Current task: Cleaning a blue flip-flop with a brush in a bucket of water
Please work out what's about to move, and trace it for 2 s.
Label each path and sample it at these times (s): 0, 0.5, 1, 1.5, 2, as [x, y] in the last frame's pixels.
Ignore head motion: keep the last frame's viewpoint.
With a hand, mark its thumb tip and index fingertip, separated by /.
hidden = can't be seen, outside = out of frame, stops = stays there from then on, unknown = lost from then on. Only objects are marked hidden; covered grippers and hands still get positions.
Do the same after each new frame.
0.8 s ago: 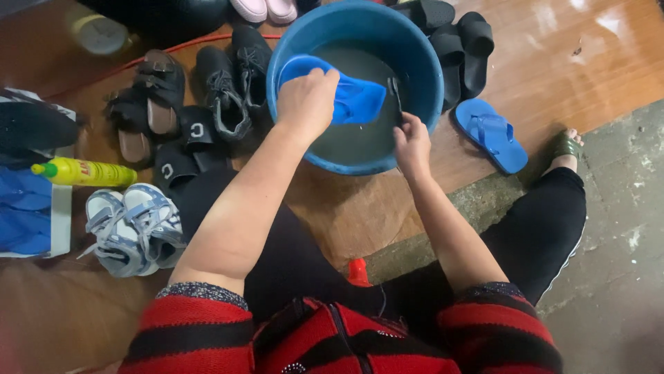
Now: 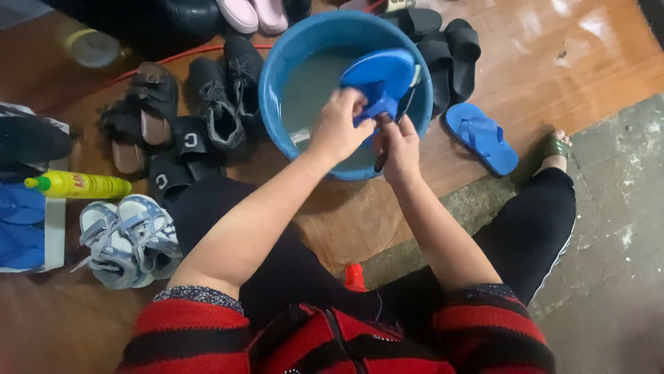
blue flip-flop: [378, 83] [344, 96] [344, 89] [341, 86] [338, 81]
black scrub brush: [408, 102] [380, 93] [380, 104] [375, 104] [371, 100]
left hand: [372, 125]/[364, 103] [359, 101]/[363, 111] [348, 99]/[355, 106] [342, 94]/[351, 99] [338, 94]/[349, 91]
right hand: [383, 119]/[384, 122] [387, 120]/[388, 97] [384, 130]/[387, 110] [380, 131]/[383, 108] [375, 129]/[377, 105]

